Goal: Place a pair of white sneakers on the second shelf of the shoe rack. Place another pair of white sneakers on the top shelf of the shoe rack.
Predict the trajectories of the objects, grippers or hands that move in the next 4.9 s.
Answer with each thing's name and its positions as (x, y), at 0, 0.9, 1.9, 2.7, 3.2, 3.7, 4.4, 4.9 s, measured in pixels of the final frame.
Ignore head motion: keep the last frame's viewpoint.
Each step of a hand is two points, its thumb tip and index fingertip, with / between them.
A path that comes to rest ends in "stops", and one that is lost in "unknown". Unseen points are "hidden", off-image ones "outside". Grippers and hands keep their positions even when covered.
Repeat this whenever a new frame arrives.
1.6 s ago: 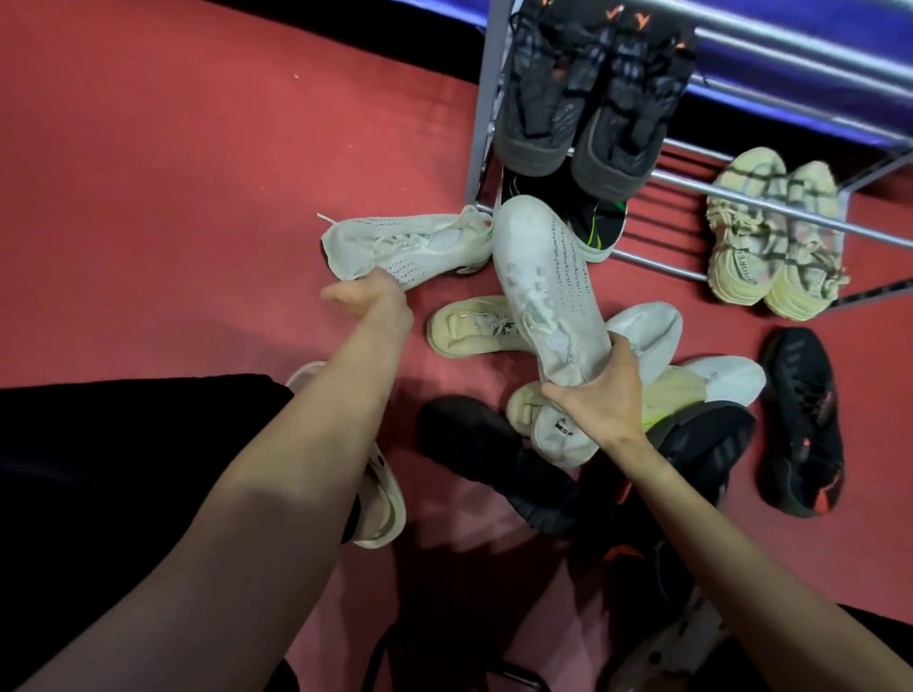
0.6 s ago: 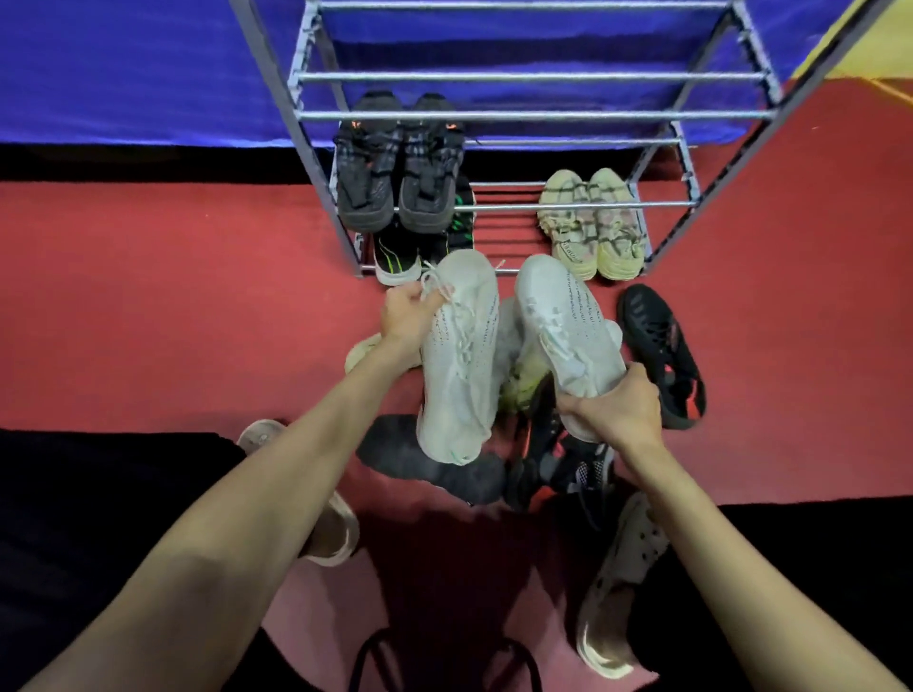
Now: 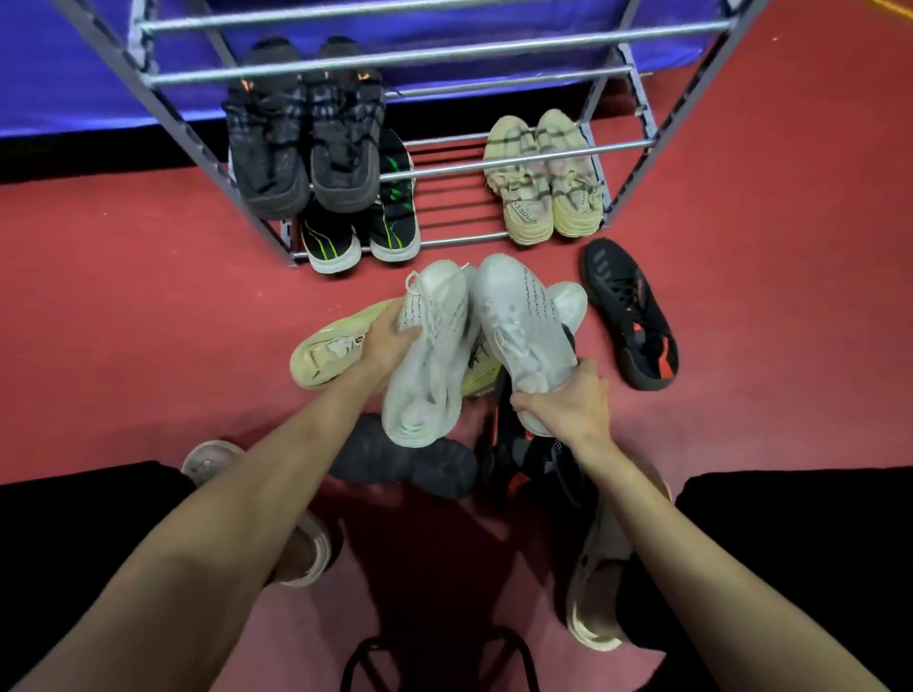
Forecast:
white sneaker with green heel stripe: (428, 350) (415, 362) (535, 166) (546, 76) (548, 82) (558, 78) (551, 115) (551, 115)
white sneaker with green heel stripe: (525, 335) (519, 377) (673, 138) (620, 66) (625, 66) (628, 70) (617, 111) (617, 111)
left hand: (424, 335)/(424, 309) (397, 366)/(402, 385) (486, 233)/(503, 216) (532, 145)/(525, 144) (544, 129)/(534, 147) (560, 118)/(548, 138) (450, 266)/(466, 267) (422, 383)/(414, 385)
right hand: (510, 400)/(566, 371) (533, 412)/(539, 418) (695, 167)/(668, 178) (650, 96)/(630, 127) (614, 145)/(651, 122) (620, 153)/(657, 123) (559, 305)/(584, 283) (516, 426)/(570, 413)

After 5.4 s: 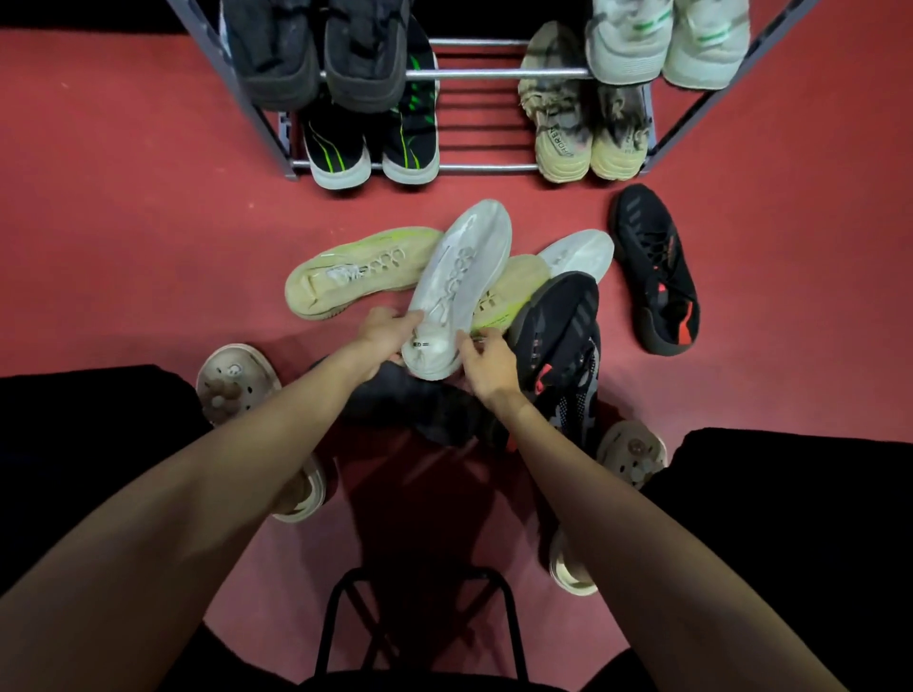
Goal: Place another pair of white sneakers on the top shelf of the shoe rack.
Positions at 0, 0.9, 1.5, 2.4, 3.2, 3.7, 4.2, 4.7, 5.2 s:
white sneaker with black heel lettering: (456, 288) (502, 254) (510, 239) (447, 221) (391, 292) (389, 300) (412, 302) (486, 235) outside
white sneaker with black heel lettering: (576, 257) (576, 257) (585, 241) (586, 280) (492, 327) (492, 317) (528, 320) (768, 288) outside
left hand: (422, 312)/(417, 326) (462, 255)/(463, 264) (470, 248)/(471, 260) (395, 239)/(404, 252) (358, 317)/(365, 318) (361, 324)/(366, 325) (391, 322)/(389, 321) (449, 258)/(434, 252) (579, 15)/(562, 39)
right hand: (454, 329)/(470, 341) (608, 265)/(609, 268) (599, 228)/(616, 244) (650, 185)/(672, 215) (478, 322)/(511, 301) (453, 399)/(528, 345) (505, 361)/(568, 339) (683, 323)/(749, 305) (836, 136)/outside

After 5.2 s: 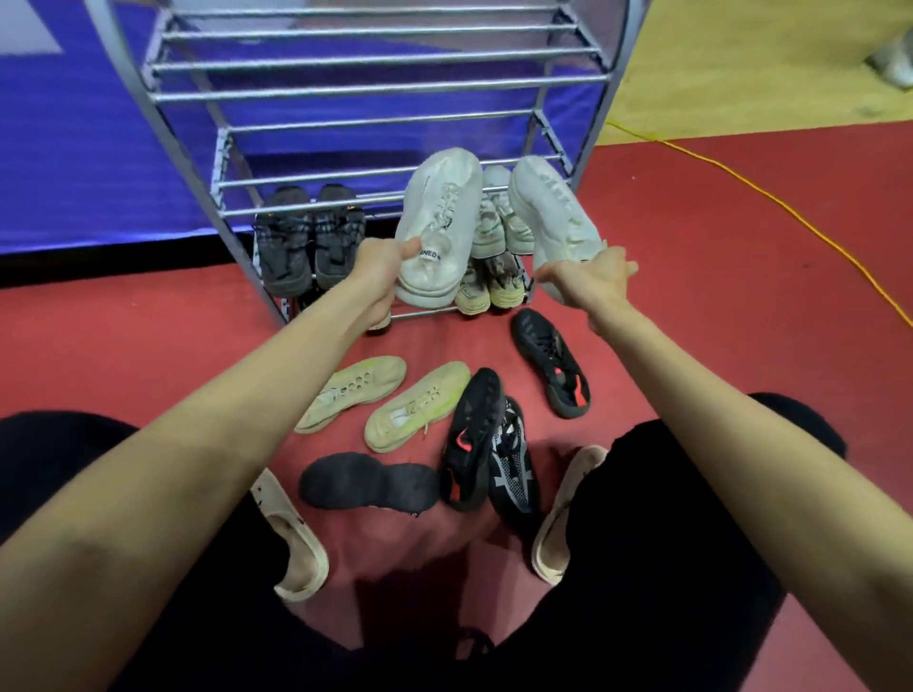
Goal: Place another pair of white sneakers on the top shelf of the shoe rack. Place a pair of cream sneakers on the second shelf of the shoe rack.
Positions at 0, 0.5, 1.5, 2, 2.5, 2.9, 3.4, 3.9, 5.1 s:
white sneaker with black heel lettering: (438, 227) (455, 166) (476, 143) (483, 143) stops
white sneaker with black heel lettering: (556, 225) (534, 153) (532, 139) (532, 140) (533, 142) stops
cream sneaker: (349, 392) (349, 392) (349, 392) (349, 392) (349, 392) (349, 392) (349, 392) (352, 394) (350, 323)
cream sneaker: (417, 405) (417, 405) (417, 405) (417, 405) (417, 405) (417, 405) (417, 405) (416, 398) (436, 333)
left hand: (420, 246)/(422, 251) (456, 183)/(459, 175) (475, 166)/(482, 155) (486, 174)/(492, 162) (490, 166)/(482, 168) (445, 235)/(454, 231) (340, 379)/(337, 372) (309, 408)/(308, 401) (317, 361)/(295, 375)
right hand: (533, 270)/(602, 258) (519, 190)/(566, 181) (514, 167)/(559, 155) (542, 186)/(559, 152) (538, 200)/(565, 157) (500, 300)/(510, 278) (440, 395)/(453, 382) (376, 426)/(379, 423) (451, 359)/(464, 354)

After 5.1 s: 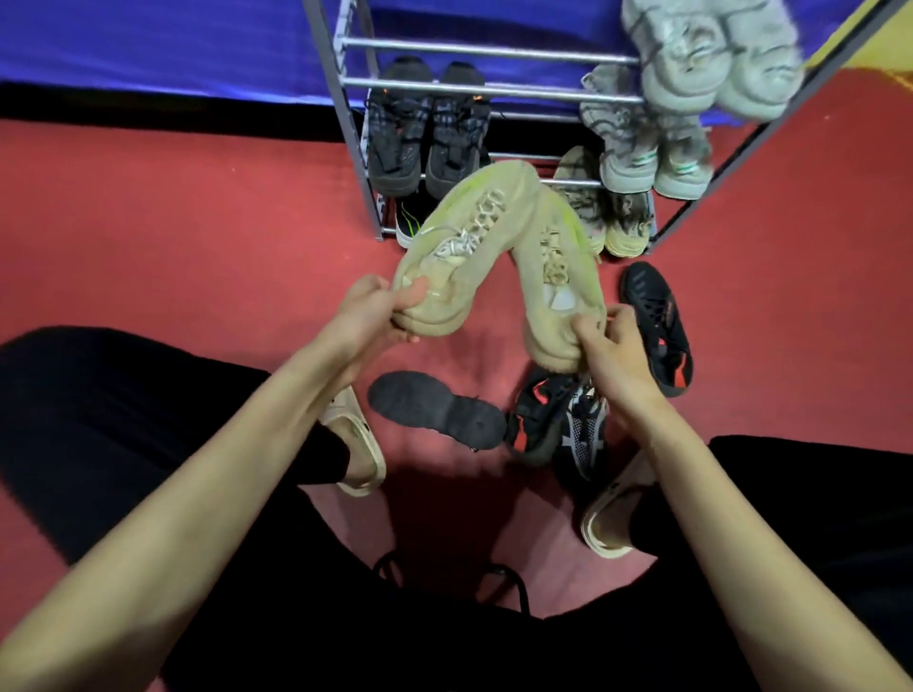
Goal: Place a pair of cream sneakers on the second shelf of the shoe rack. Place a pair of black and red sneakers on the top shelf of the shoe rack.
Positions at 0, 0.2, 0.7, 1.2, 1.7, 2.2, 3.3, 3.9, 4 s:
cream sneaker: (465, 247) (450, 194) (394, 29) outside (373, 14) (373, 9) hidden hidden hidden
cream sneaker: (558, 278) (590, 236) (546, 45) (480, 1) (452, 8) (450, 5) hidden hidden hidden
black and red sneaker: (539, 414) (539, 414) (539, 414) (539, 414) (539, 414) (539, 414) (539, 414) (549, 387) (554, 379)
left hand: (427, 286)/(403, 298) (408, 249)/(407, 258) (372, 76)/(386, 85) (380, 29)/(379, 49) (377, 48)/(367, 59) (377, 51)/(370, 65) (477, 330)/(484, 327) (515, 379)/(516, 377) (529, 377)/(517, 371)
right hand: (575, 316)/(589, 314) (613, 287)/(619, 274) (563, 86)/(573, 101) (488, 22)/(497, 43) (449, 14)/(459, 61) (431, 64)/(466, 48) (566, 362)/(574, 341) (559, 400)/(565, 401) (565, 394)/(565, 393)

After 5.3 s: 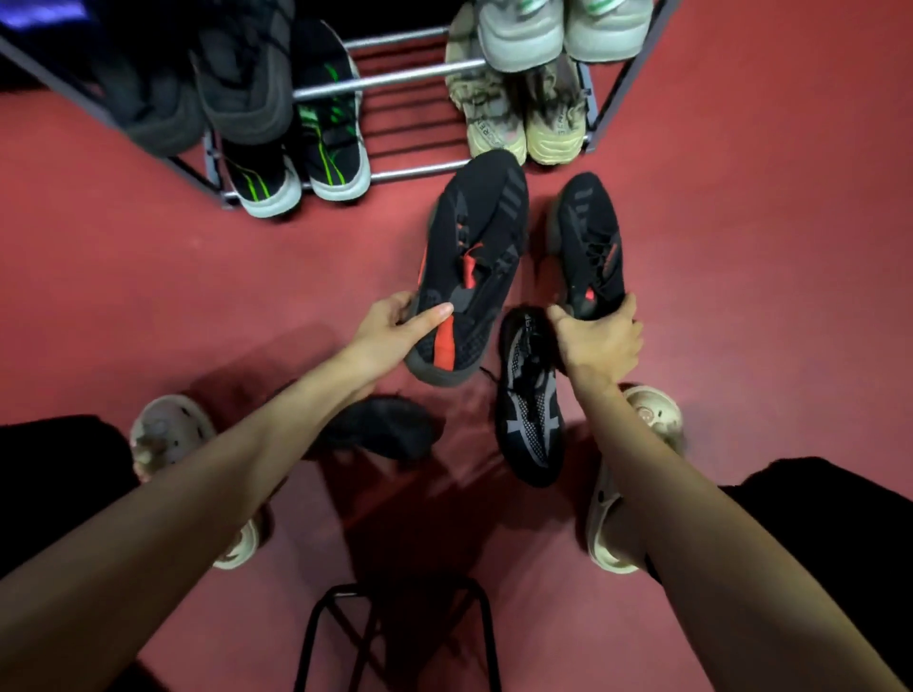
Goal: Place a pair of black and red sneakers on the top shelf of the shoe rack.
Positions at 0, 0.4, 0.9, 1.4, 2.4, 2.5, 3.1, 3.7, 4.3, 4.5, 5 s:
black and red sneaker: (466, 265) (362, 298) outside hidden hidden hidden hidden hidden hidden hidden hidden
black and red sneaker: (588, 257) (555, 353) hidden hidden hidden hidden hidden hidden hidden hidden hidden
left hand: (448, 307)/(448, 303) (325, 350)/(341, 349) outside unknown
right hand: (554, 307)/(625, 299) (523, 347)/(605, 328) (384, 220)/(595, 84) unknown

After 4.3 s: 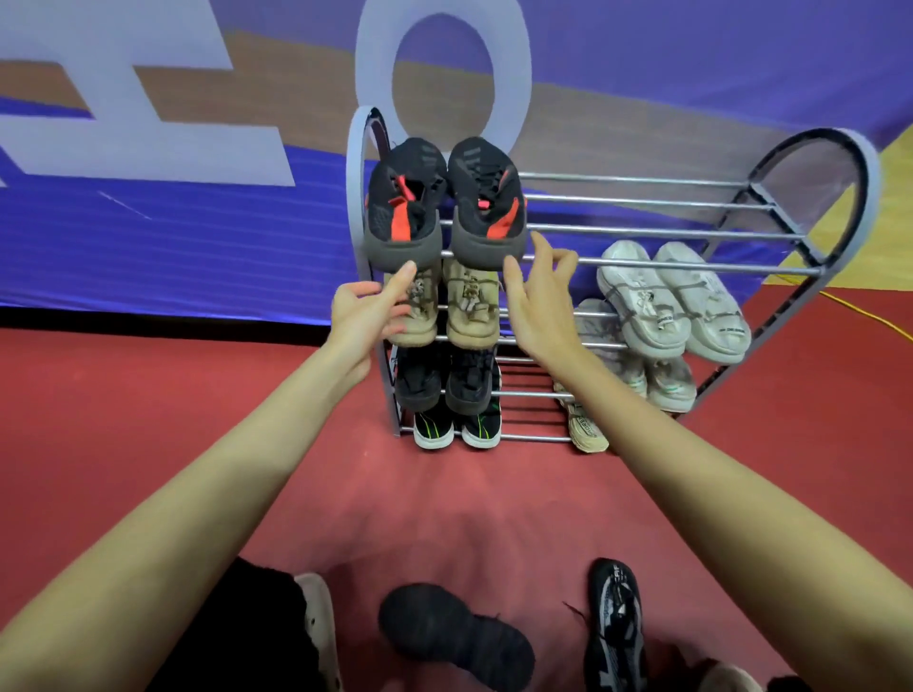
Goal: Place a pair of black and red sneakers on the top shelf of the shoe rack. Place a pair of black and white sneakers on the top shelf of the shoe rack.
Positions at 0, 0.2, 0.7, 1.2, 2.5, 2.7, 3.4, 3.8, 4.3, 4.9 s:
black and white patterned sneaker: (456, 635) (456, 635) (456, 635) (446, 638) (536, 576) (525, 569) (492, 560) (504, 557) (529, 524) (616, 346)
black and white patterned sneaker: (613, 631) (613, 631) (613, 631) (613, 631) (613, 631) (618, 646) (583, 597) (590, 593) (668, 552) (852, 359)
left hand: (411, 266)/(395, 292) (441, 372)/(429, 375) (470, 589)/(450, 589) (462, 611)/(453, 611) (536, 572)/(520, 558) (523, 567)/(508, 556) (490, 567)/(478, 548) (502, 562)/(490, 544) (530, 543)/(520, 520) (604, 353)/(620, 343)
right hand: (510, 260)/(525, 243) (533, 397)/(532, 373) (550, 613)/(548, 593) outside/(499, 619) (593, 674)/(658, 666) (587, 665)/(637, 635) (560, 612)/(609, 584) (558, 603)/(625, 597) (654, 586)/(706, 531) (841, 428)/outside

